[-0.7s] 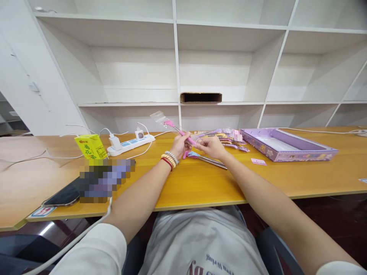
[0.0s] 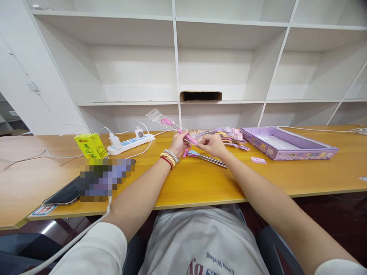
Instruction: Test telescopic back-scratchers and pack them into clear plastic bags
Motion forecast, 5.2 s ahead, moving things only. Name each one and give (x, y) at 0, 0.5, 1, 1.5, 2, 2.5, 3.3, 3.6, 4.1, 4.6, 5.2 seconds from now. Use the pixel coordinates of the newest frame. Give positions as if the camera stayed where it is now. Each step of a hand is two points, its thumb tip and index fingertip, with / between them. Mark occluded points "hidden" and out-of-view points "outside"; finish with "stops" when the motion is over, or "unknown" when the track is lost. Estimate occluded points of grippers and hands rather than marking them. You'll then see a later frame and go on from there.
clear plastic bag: (169, 125) (170, 125) (174, 125) (175, 124) (175, 125) (177, 125) (182, 126) (181, 125) (173, 126) (175, 124) (176, 124)
left hand: (189, 129)/(189, 135) (188, 130)/(189, 135) (190, 131)/(190, 137) (192, 132)/(192, 139) (192, 133)/(192, 139) (194, 135)/(193, 140) (196, 136)/(194, 143) (195, 135)/(194, 141) (187, 131)/(188, 137) (190, 133)/(191, 139) (192, 133)/(191, 141)
right hand: (195, 144)/(205, 148) (195, 148)/(197, 146) (194, 151)/(198, 139) (194, 150)/(197, 141) (194, 149)/(197, 139) (195, 148)/(198, 141) (195, 150)/(198, 139) (194, 151)/(194, 138) (194, 157)/(188, 141) (194, 151)/(192, 149) (194, 150)/(192, 149)

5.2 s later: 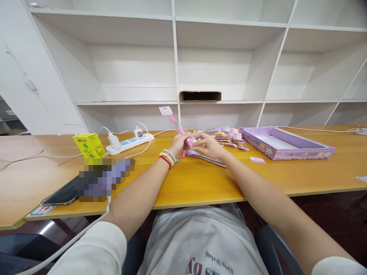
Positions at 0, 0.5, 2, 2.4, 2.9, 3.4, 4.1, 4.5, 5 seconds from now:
pink telescopic back-scratcher: (181, 130) (184, 131) (188, 130) (185, 130) (184, 130) (188, 129) (189, 131) (198, 125) (198, 116)
clear plastic bag: (175, 124) (181, 125) (186, 124) (180, 124) (178, 123) (185, 123) (185, 125) (197, 117) (197, 109)
left hand: (191, 133)/(191, 141) (195, 137)/(192, 144) (199, 141)/(195, 148) (195, 135)/(194, 141) (194, 134)/(196, 137) (200, 142)/(198, 147) (203, 149)/(200, 150) (200, 144)/(199, 142) (200, 141)/(195, 140)
right hand: (194, 150)/(192, 148) (194, 154)/(196, 154) (194, 154)/(199, 153) (194, 148)/(196, 140) (197, 151)/(201, 146) (195, 155)/(205, 149) (196, 144)/(201, 146) (196, 141)/(199, 150) (197, 139)/(199, 148)

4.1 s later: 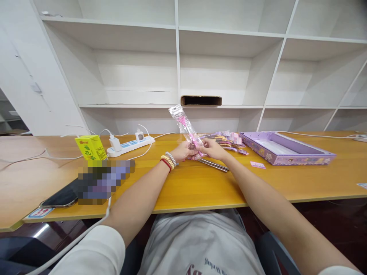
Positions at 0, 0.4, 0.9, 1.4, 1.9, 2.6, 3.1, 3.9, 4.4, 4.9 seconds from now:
pink telescopic back-scratcher: (190, 134) (198, 129) (198, 121) (201, 120) (204, 118) (207, 122) (205, 123) (209, 125) stops
clear plastic bag: (186, 128) (198, 121) (198, 114) (202, 115) (204, 109) (208, 117) (207, 118) (212, 120) stops
left hand: (203, 153)/(200, 154) (200, 148)/(199, 146) (201, 145)/(196, 144) (200, 144)/(197, 143) (200, 141)/(196, 144) (200, 143)/(197, 146) (200, 144)/(196, 147) (199, 141)/(194, 149) stops
right hand: (196, 148)/(202, 150) (197, 144)/(200, 153) (198, 143)/(200, 152) (198, 141)/(200, 151) (199, 141)/(198, 149) (197, 143)/(200, 152) stops

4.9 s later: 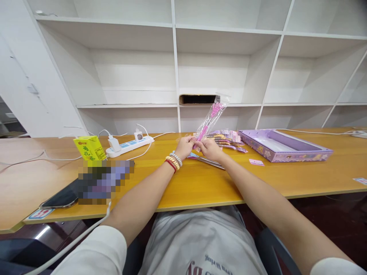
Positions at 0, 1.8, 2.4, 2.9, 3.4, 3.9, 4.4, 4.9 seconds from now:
pink telescopic back-scratcher: (208, 123) (199, 135) (200, 135) (200, 138) (201, 138) (201, 140) (202, 143) (203, 145)
clear plastic bag: (211, 118) (203, 133) (203, 133) (202, 136) (203, 136) (204, 138) (204, 141) (206, 143)
small pink label card: (256, 162) (256, 162) (256, 162) (255, 161) (247, 156) (244, 156) (240, 152) (241, 151)
left hand: (197, 138)/(195, 146) (186, 138)/(187, 142) (188, 140)/(189, 142) (188, 141)/(189, 144) (188, 141)/(189, 144) (188, 142)/(189, 145) (189, 143)/(189, 146) (190, 144)/(190, 148)
right hand: (196, 143)/(197, 151) (217, 148)/(222, 146) (228, 158)/(229, 153) (261, 166)/(250, 157) (250, 160)/(250, 157) (245, 159)/(245, 159) (239, 154)/(238, 155) (237, 153)/(234, 151)

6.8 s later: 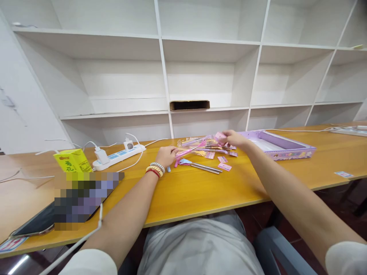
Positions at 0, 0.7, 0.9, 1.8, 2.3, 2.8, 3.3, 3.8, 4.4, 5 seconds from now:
right hand: (218, 142)/(220, 142) (213, 141)/(212, 142) (213, 140)/(212, 144) (222, 137)/(222, 138) (223, 139)/(221, 136) (224, 137)/(223, 135) (224, 135)/(225, 134) (217, 140)/(217, 142) (220, 142)/(220, 143) (222, 138)/(222, 139)

